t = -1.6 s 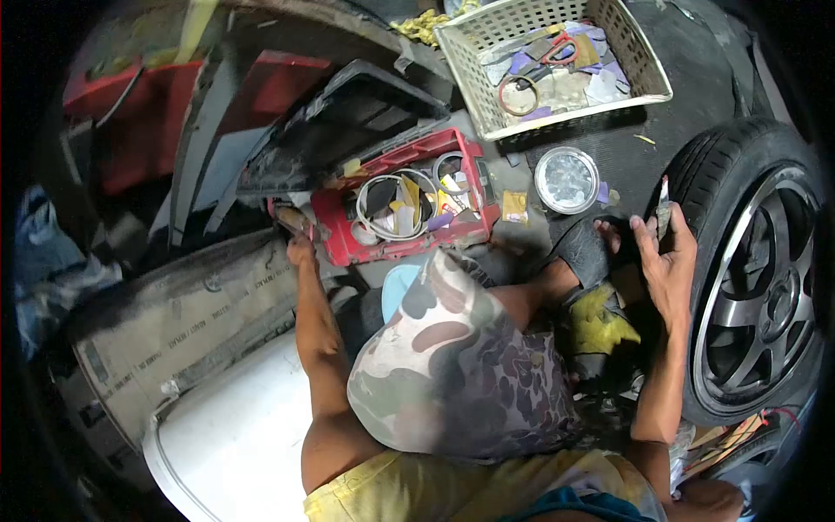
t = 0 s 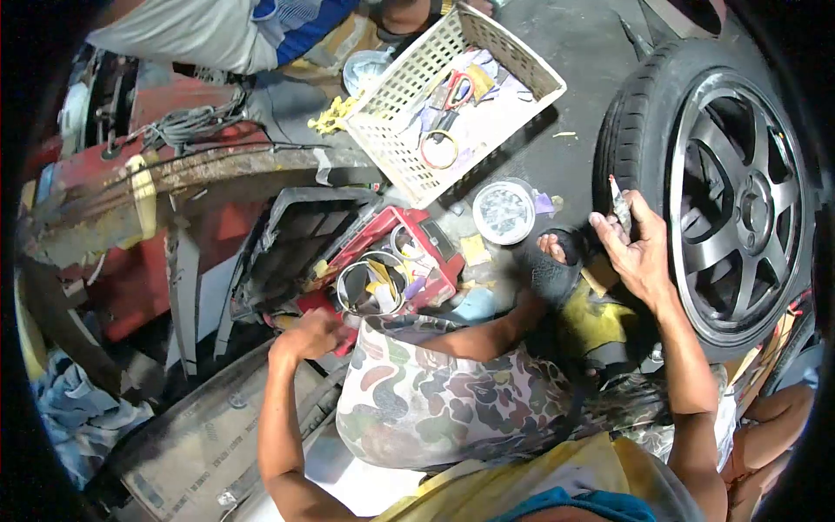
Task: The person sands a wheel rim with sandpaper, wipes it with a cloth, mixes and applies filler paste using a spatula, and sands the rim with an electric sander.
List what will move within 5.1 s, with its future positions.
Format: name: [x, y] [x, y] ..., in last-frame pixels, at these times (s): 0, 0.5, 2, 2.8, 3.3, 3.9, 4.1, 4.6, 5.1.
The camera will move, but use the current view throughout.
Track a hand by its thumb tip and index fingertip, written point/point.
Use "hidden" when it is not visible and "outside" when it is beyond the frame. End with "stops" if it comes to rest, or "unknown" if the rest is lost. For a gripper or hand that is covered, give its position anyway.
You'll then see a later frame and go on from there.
small squeeze tube: [621, 209] [639, 221] hidden [705, 488] hidden hidden hidden hidden hidden
crumpled white rag with yellow stains: hidden hidden [565, 446] [469, 459] [570, 295] hidden hidden hidden hidden
teal electric sander: hidden hidden [693, 318] [693, 318] [693, 318] [693, 318] [693, 318] [687, 316] [703, 353]
left hand: [335, 329]/[330, 331] [356, 81]/[335, 91] [550, 460]/[576, 434] [440, 478]/[469, 461] [563, 313]/[555, 281] [557, 286]/[575, 229] [488, 215]/[512, 154] [496, 234]/[500, 180] [645, 179]/[686, 167]
right hand: [595, 214]/[617, 220] [609, 217]/[623, 209] [572, 485]/[572, 460] [695, 500]/[693, 488] [649, 388]/[649, 382] [688, 380]/[689, 375] [712, 354]/[716, 349] [704, 329]/[710, 334] [691, 349]/[699, 346]

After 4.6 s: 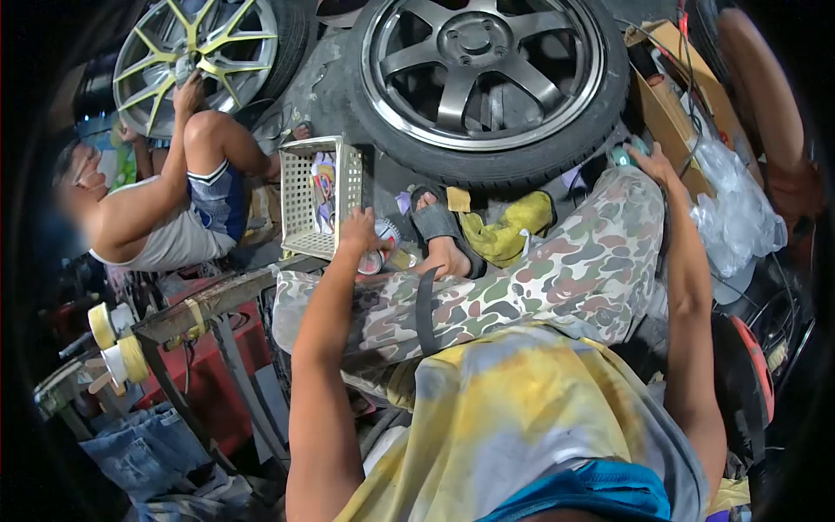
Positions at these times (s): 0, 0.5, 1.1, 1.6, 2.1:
teal electric sander: [628, 154] [653, 160] [700, 174] [655, 176] [573, 266]
left hand: [389, 243]/[367, 212] [382, 136]/[386, 102] [409, 156]/[406, 124] [426, 163]/[432, 133] [490, 362]/[512, 302]
right hand: [626, 143]/[653, 142] [643, 170]/[652, 160] [694, 183]/[734, 179] [650, 248]/[723, 183] [548, 348]/[538, 274]

